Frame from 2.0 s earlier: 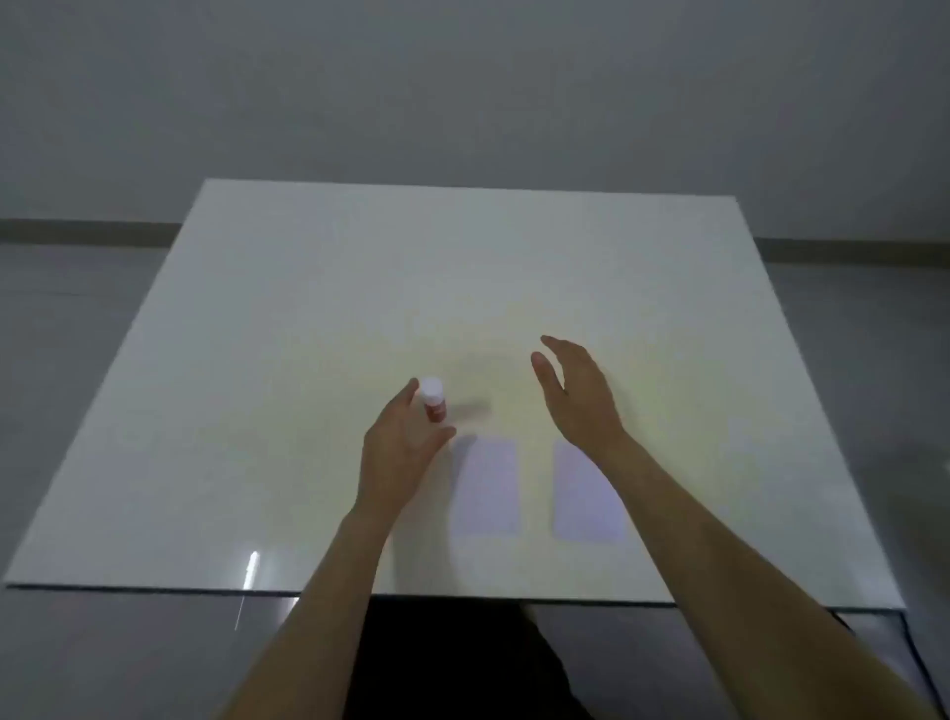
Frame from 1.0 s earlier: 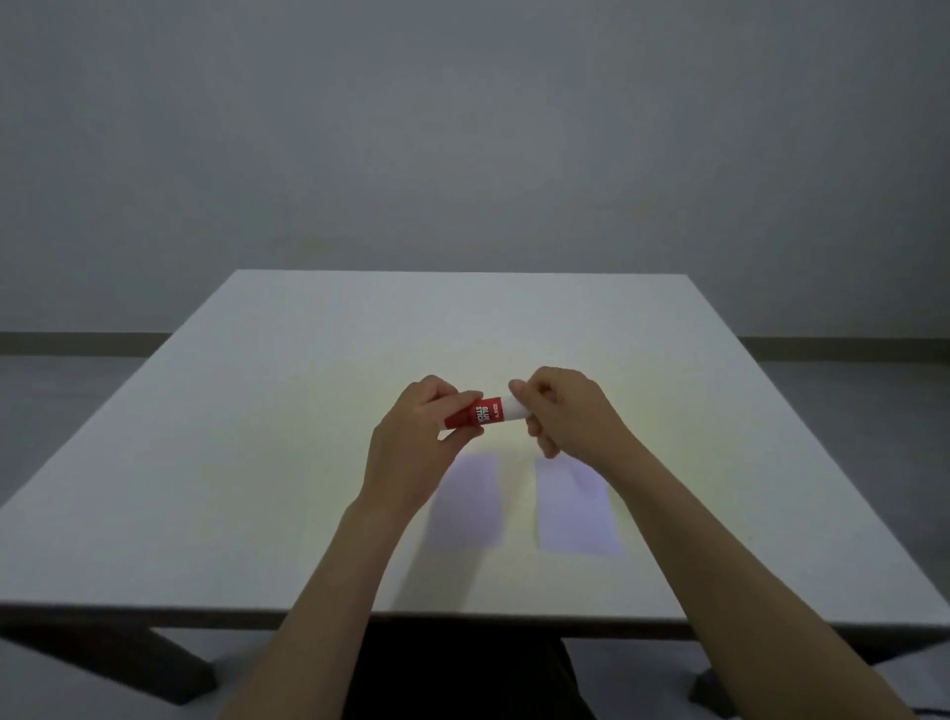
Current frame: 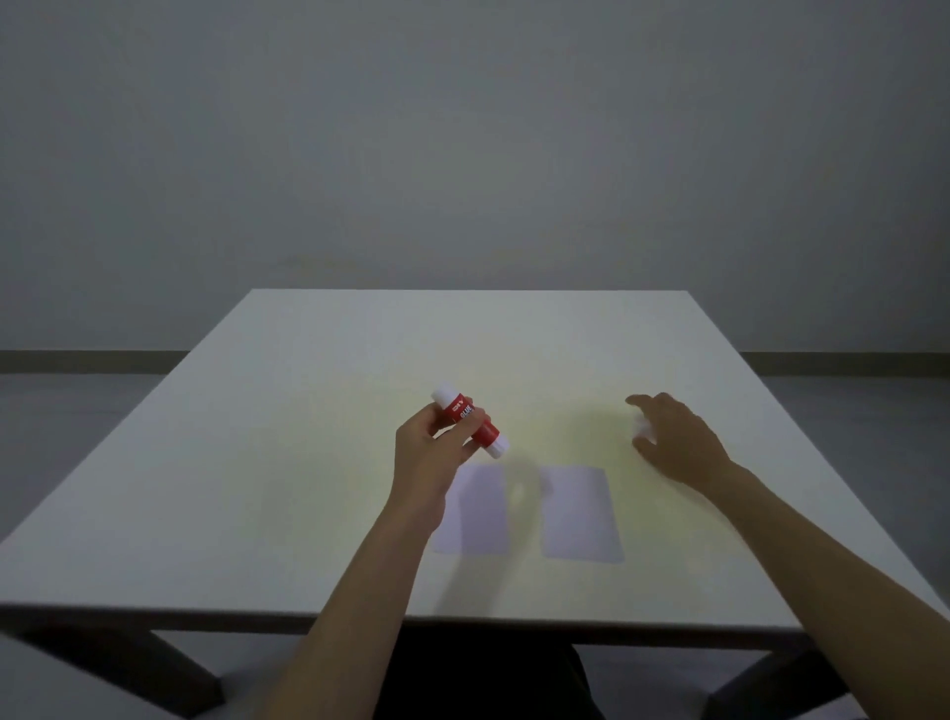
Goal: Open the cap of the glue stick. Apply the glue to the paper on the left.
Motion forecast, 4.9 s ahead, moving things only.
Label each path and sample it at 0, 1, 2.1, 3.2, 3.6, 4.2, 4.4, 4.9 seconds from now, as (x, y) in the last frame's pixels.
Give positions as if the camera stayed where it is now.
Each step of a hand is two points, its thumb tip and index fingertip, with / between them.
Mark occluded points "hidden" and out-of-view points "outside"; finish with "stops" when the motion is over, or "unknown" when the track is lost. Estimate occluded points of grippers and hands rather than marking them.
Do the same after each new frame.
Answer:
red glue stick: (471, 422) (471, 414) (528, 428) (491, 520) (512, 523) (502, 469) (480, 498) (515, 517)
left hand: (476, 414)/(476, 409) (477, 404)/(470, 405) (466, 488)/(464, 423) (449, 544)/(458, 456) stops
right hand: (639, 438)/(635, 403) (503, 423)/(497, 431) (545, 430)/(531, 424) (492, 521)/(479, 510) (509, 525)/(498, 514) (505, 465)/(497, 455) (479, 502)/(469, 489) (519, 521)/(502, 507)

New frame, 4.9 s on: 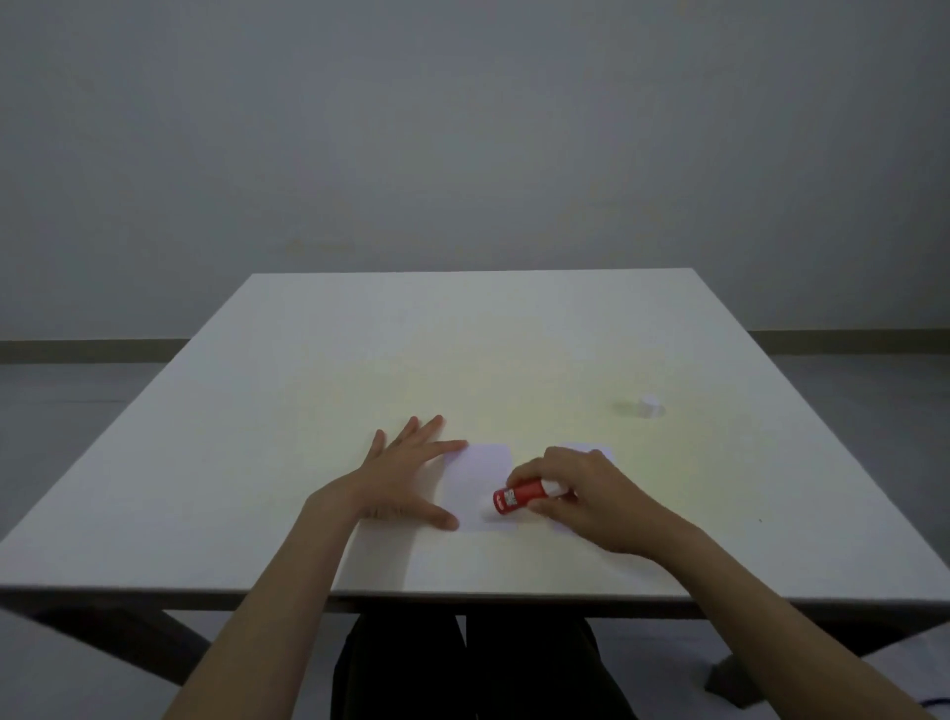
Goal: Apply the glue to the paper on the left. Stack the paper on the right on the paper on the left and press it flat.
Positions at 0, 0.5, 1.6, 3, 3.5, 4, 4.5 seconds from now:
red glue stick: (522, 494) (567, 432) (505, 436) (386, 389) stops
pale lavender paper sheet: (475, 487) (475, 487) (475, 487) (475, 487) (472, 478) (510, 404) (550, 430)
left hand: (458, 526)/(463, 438) (459, 518)/(465, 435) (515, 415)/(494, 413) (390, 376)/(383, 386) (397, 380)/(374, 378) (444, 412)/(464, 437) (511, 419)/(519, 430)
right hand: (527, 498)/(510, 485) (579, 434)/(564, 422) (480, 475)/(516, 474) (471, 509)/(468, 489) (481, 563)/(470, 566) (562, 403)/(553, 414) (613, 430)/(601, 446)

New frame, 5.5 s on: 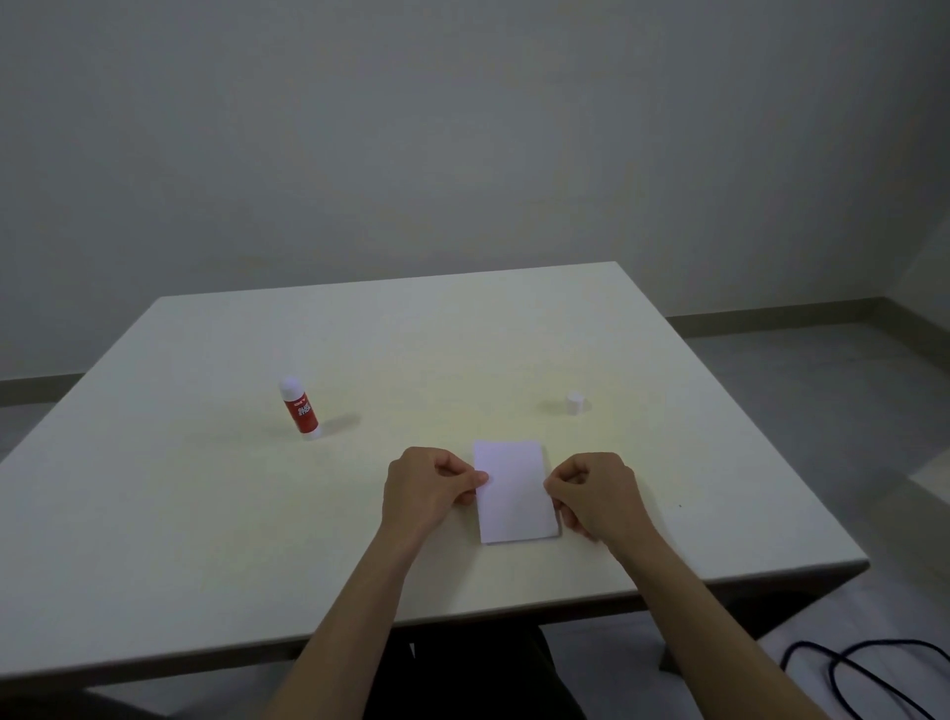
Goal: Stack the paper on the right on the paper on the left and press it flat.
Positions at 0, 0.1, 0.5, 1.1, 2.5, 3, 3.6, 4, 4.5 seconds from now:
pale lavender paper sheet: (515, 491) (514, 491) (514, 495) (515, 496) (442, 499) stops
left hand: (487, 475)/(478, 482) (486, 476)/(478, 484) (487, 481)/(477, 485) (488, 521)/(486, 454) (416, 535)/(412, 458) stops
right hand: (554, 484)/(554, 499) (553, 486)/(554, 500) (553, 495)/(556, 498) (557, 489)/(556, 495) (464, 515)/(427, 468) (480, 564)/(432, 515) (454, 506)/(414, 465) (456, 526)/(412, 483) (439, 554)/(419, 489)

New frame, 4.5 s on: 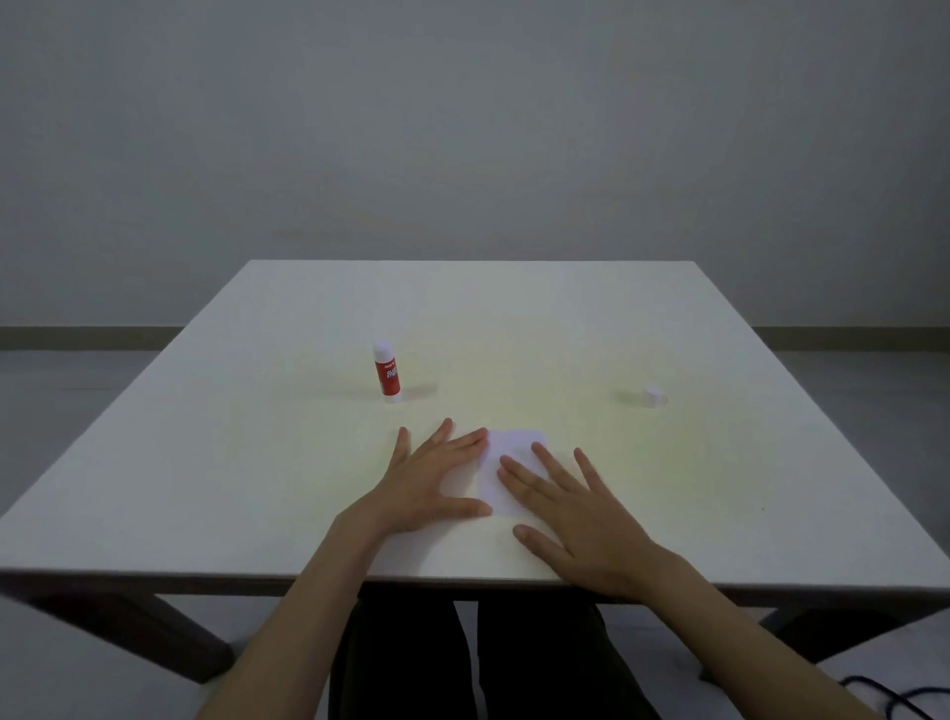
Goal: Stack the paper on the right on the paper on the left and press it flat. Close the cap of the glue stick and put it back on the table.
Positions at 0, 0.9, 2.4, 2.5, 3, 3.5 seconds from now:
red glue stick: (387, 373) (470, 387) (516, 401) (522, 402) (519, 413) (444, 371)
white glue stick cap: (653, 396) (653, 396) (593, 386) (574, 384) (549, 404) (449, 352)
left hand: (492, 502)/(487, 431) (476, 374)/(485, 370) (534, 406)/(534, 376) (541, 408)/(538, 376) (539, 425)/(532, 399) (464, 372)/(442, 370)
right hand: (518, 521)/(501, 458) (530, 435)/(514, 420) (592, 397)/(588, 371) (573, 394)/(570, 367) (550, 384)/(555, 405) (574, 398)/(563, 397)

